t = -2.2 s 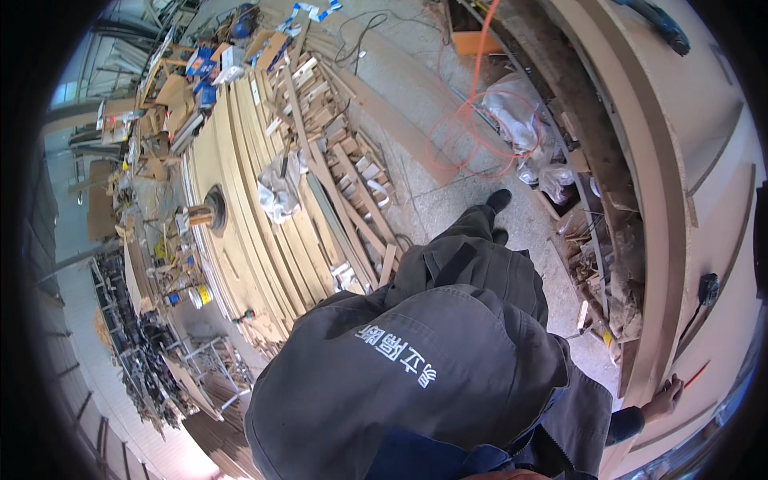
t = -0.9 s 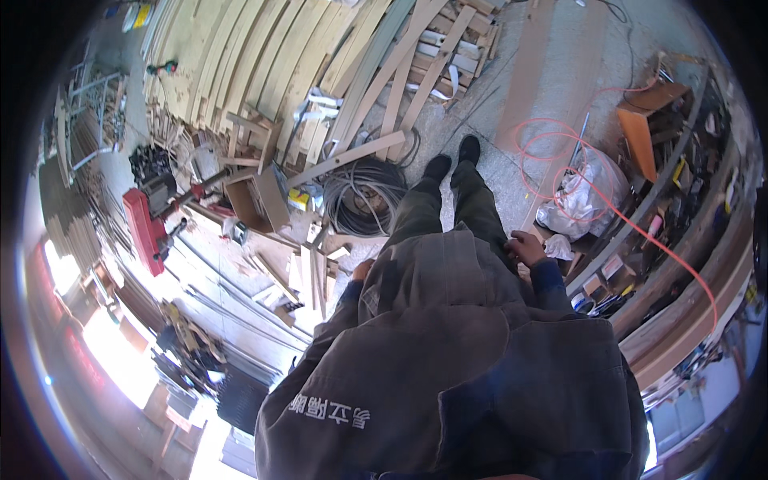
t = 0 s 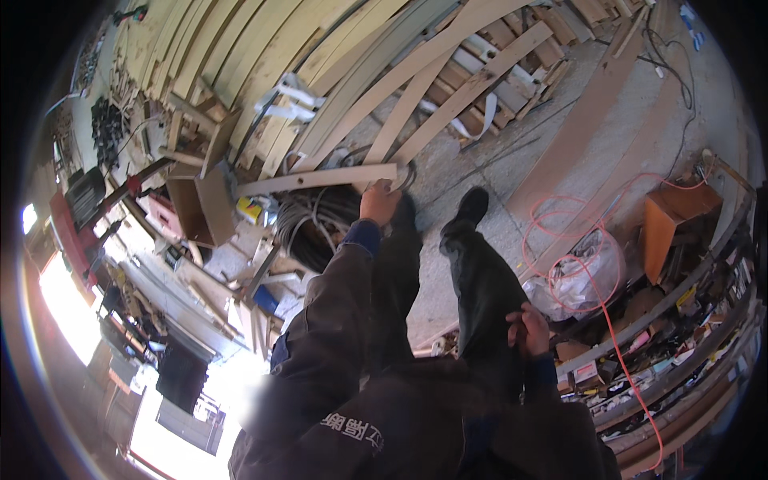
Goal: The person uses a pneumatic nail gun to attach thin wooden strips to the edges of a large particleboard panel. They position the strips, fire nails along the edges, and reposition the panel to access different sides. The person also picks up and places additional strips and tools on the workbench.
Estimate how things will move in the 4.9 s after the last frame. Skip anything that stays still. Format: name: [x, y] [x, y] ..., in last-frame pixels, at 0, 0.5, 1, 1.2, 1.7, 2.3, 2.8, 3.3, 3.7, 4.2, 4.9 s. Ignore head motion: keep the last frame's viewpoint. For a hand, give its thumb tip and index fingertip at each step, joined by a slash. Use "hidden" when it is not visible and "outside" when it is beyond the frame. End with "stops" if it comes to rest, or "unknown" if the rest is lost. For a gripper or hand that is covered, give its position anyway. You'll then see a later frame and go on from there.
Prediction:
particleboard strip: [414, 90] [439, 59] [439, 74] [439, 77] [453, 81] [437, 91] [460, 283] [519, 371] [654, 457] outside outside
particleboard strip: [470, 90] [470, 90] [470, 90] [470, 90] [498, 67] [495, 65] [489, 310] [536, 375] [647, 416] outside outside
left hand: [397, 193]/[388, 184] [402, 129]/[380, 115] [420, 134]/[402, 119] [425, 136]/[405, 118] [443, 145]/[421, 126] [427, 132]/[406, 107] [488, 208]/[483, 223] [537, 276]/[517, 278] [660, 404]/[654, 367] outside outside
right hand: [527, 313]/[521, 303] [562, 303]/[556, 290] [572, 288]/[563, 274] [577, 278]/[567, 263] [575, 268]/[567, 252] [533, 294]/[526, 284] [491, 308]/[443, 301] [496, 388]/[475, 370] outside/[547, 436] outside outside

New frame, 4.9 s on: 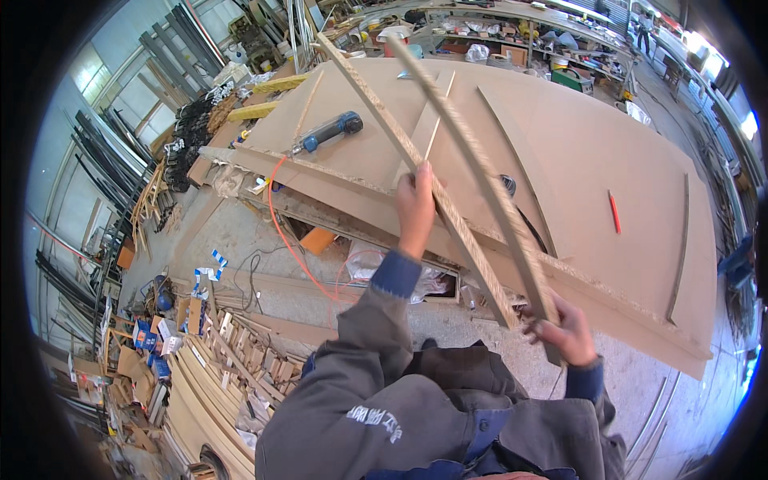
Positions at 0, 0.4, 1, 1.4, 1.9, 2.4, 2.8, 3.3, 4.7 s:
particleboard strip: [418, 168] [410, 92] [407, 84] stops
particleboard strip: [486, 178] [602, 189] [611, 169] [620, 139] [619, 121] stops
large brown panel with edge strip: [516, 174] [516, 174] [516, 174] [516, 174] [517, 174] [511, 177] [510, 152] [501, 153] [517, 177]
blue pneumatic nail gun: [330, 131] [330, 131] [330, 131] [330, 131] [330, 131] [330, 131] [330, 131] [330, 131] [352, 129]
orange air hose: [276, 222] [276, 222] [276, 222] [276, 222] [276, 222] [276, 222] [276, 222] [276, 222] [308, 263]
left hand: [422, 164]/[431, 178] [392, 72]/[404, 86] [398, 98]/[398, 106] [410, 174]/[405, 172] [468, 235]/[453, 211] [470, 237]/[456, 217] [487, 216]/[470, 199] [486, 209]/[472, 192] [335, 144]/[329, 138]
right hand: [539, 328]/[534, 291] [619, 334]/[629, 305] [677, 275]/[684, 248] [701, 190]/[704, 188] [623, 309]/[625, 301] [625, 305]/[628, 300] [636, 271]/[638, 269] [640, 261]/[641, 261] [493, 359]/[489, 357]

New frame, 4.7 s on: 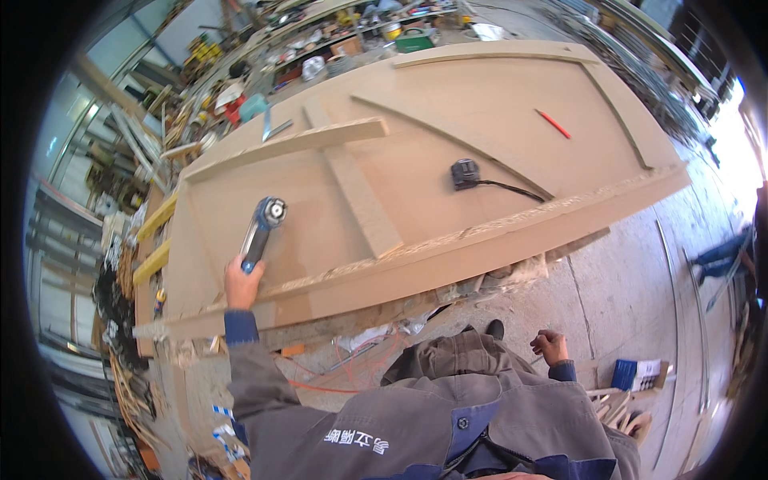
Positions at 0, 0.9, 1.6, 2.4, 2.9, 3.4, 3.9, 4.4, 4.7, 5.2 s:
large brown panel with edge strip: [414, 168] [414, 168] [504, 134] [536, 119] stops
blue pneumatic nail gun: [262, 230] [416, 78] [404, 81] stops
orange air hose: [324, 388] [394, 136] [359, 202] stops
left hand: [261, 264]/[249, 259] [496, 108]/[482, 89] [555, 202]/[543, 188] [682, 177]/[678, 172] [695, 171]/[693, 167] [699, 153]/[692, 145] [662, 98]/[655, 93] [616, 58]/[611, 57] [589, 50]/[583, 49] [566, 44]/[564, 47]
right hand: [540, 336]/[535, 337] [541, 417]/[537, 419] [580, 399]/[576, 398] [636, 363]/[631, 362] [656, 344]/[652, 346] [698, 223]/[695, 227] [676, 209]/[674, 214] [640, 127]/[639, 131] [594, 79]/[592, 84] [555, 77]/[557, 81]

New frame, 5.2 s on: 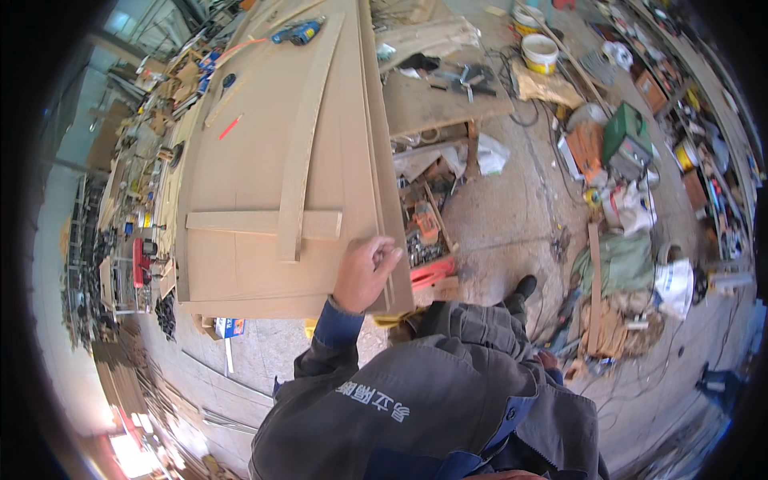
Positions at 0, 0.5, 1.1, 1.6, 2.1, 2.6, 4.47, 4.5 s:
large brown panel with edge strip: [264, 138] [264, 138] [275, 120] [282, 117] [296, 100] [300, 108] [319, 126] [318, 125]
blue pneumatic nail gun: [300, 32] [300, 32] [300, 32] [300, 32] [300, 32] [300, 32] [338, 28] [337, 28]
orange air hose: [240, 48] [240, 48] [240, 48] [240, 48] [240, 48] [240, 48] [266, 40] [262, 41]
left hand: [399, 253]/[391, 241] [315, 308]/[305, 317] [321, 324]/[332, 341] [348, 327]/[365, 346] [456, 274]/[449, 266] [420, 259]/[411, 254] [428, 296]/[415, 290] [429, 298]/[416, 291]
right hand: [542, 347]/[535, 350] [589, 241]/[587, 244] [539, 149]/[536, 154] [469, 82]/[467, 90] [377, 28]/[375, 41] [376, 40]/[376, 46] [339, 9]/[343, 12] [333, 12]/[338, 14]

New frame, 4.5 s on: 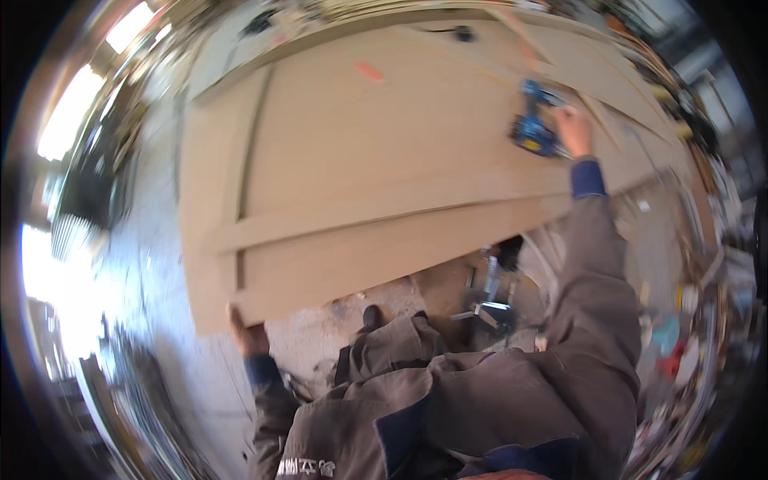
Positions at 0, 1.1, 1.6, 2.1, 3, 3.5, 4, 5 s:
particleboard strip: [396, 204] [396, 204] [396, 204] [396, 204] [396, 204] [396, 204] [396, 204] [378, 202]
large brown panel with edge strip: [402, 138] [373, 141] stops
blue pneumatic nail gun: [539, 122] [548, 259] [472, 340] [395, 307] [427, 364] [440, 356] [566, 380] [525, 379]
orange air hose: [518, 34] outside [584, 63] [466, 57] [574, 207] [576, 236] [572, 249] [462, 264]
left hand: [228, 311]/[238, 296] [249, 297]/[230, 282] [282, 323]/[269, 295] [367, 373]/[353, 317] [413, 394]/[424, 369] [432, 380]/[436, 361] [362, 329]/[367, 326] [337, 249]/[330, 217]
right hand: [553, 112]/[555, 119] [593, 230]/[564, 238] [523, 343]/[485, 337] [358, 323]/[372, 295] [443, 384]/[444, 368] [460, 379]/[467, 360] [560, 409]/[562, 397] [529, 397]/[521, 394]

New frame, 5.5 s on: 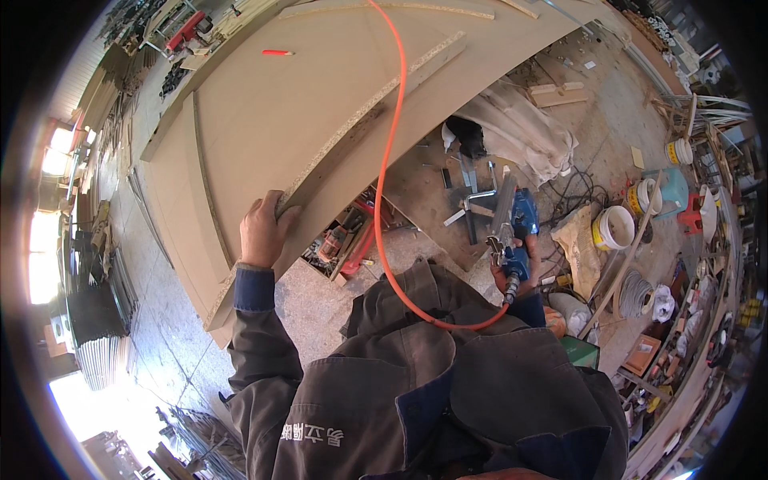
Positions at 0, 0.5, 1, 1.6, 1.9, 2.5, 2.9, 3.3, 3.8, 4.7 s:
particleboard strip: [326, 154] [330, 153] [341, 139] [356, 144] [338, 152] [278, 216] [245, 247] [173, 315] [175, 350] [175, 350]
large brown panel with edge strip: [312, 102] [312, 102] [312, 102] [312, 102] [312, 102] [312, 102] [312, 102] [312, 102] [295, 144] [196, 218]
blue pneumatic nail gun: [516, 228] [523, 232] [530, 229] [529, 227] [530, 229] [525, 216] [637, 239] [545, 363] [476, 357] outside
orange air hose: [384, 168] [386, 167] [396, 157] [415, 160] [403, 169] [439, 123] [435, 124] [424, 157] [458, 189] [369, 284]
left hand: [294, 206]/[281, 198] [310, 202]/[296, 186] [301, 208]/[291, 190] [301, 209]/[294, 192] [299, 214]/[291, 197] [303, 208]/[292, 197] [300, 213]/[281, 198] [219, 282]/[209, 264] [203, 314]/[222, 299] [185, 325]/[190, 314]
right hand: [534, 237]/[520, 243] [540, 239]/[520, 235] [546, 235]/[526, 231] [545, 233]/[528, 231] [548, 231]/[532, 227] [540, 208]/[525, 211] [640, 274]/[626, 238] [530, 382]/[534, 364] [467, 377]/[481, 360] outside

